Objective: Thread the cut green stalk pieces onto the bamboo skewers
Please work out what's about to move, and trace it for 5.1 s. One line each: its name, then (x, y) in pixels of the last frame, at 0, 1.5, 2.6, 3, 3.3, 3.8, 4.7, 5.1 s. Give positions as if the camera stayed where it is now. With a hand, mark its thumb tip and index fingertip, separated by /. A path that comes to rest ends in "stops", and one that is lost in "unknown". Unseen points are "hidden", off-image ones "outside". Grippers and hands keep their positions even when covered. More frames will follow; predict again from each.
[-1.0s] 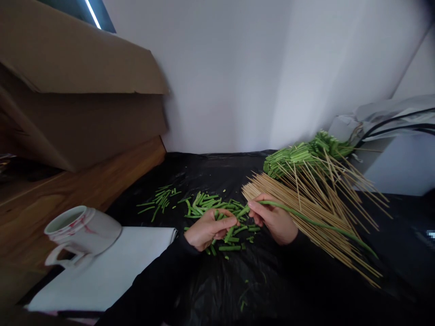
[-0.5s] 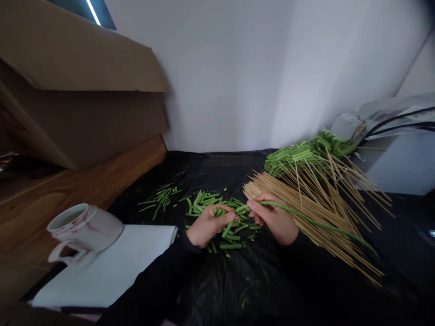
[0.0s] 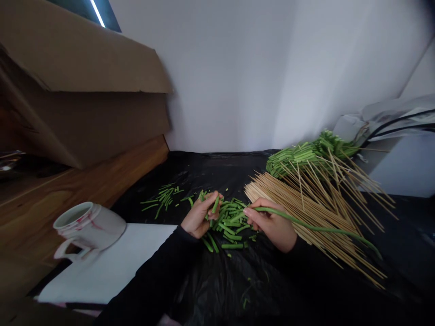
long green stalk: (309, 226) (269, 179) (292, 234) (290, 239) (287, 230) (259, 206) (258, 194) (262, 193)
left hand: (221, 194)/(223, 199) (235, 212)/(232, 215) (226, 189)/(225, 197) (223, 188)/(223, 195) (213, 183)/(214, 189) (223, 187)/(224, 198) (234, 208)/(232, 210) (235, 209)/(231, 209)
right hand: (245, 209)/(249, 215) (233, 200)/(236, 206) (236, 206)/(237, 207) (235, 207)/(236, 208) (236, 203)/(239, 208) (234, 210)/(240, 215) (246, 195)/(247, 198) (245, 197)/(245, 197)

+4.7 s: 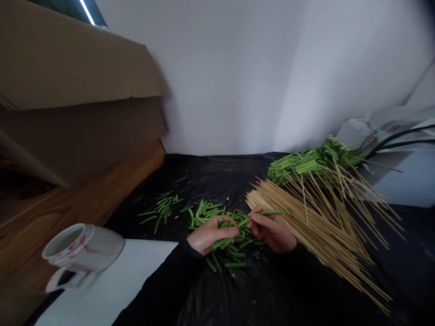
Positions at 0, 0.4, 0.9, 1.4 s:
long green stalk: (264, 214) (269, 214) (280, 225) (288, 248)
handful of short green stalk pieces: (224, 235) (223, 235) (223, 228) (223, 227)
left hand: (240, 231)/(237, 230) (241, 232)/(236, 229) (232, 214)/(231, 218) (229, 208)/(230, 215)
right hand: (252, 216)/(252, 217) (251, 218)/(250, 216) (246, 220)/(245, 216) (239, 235)/(234, 229)

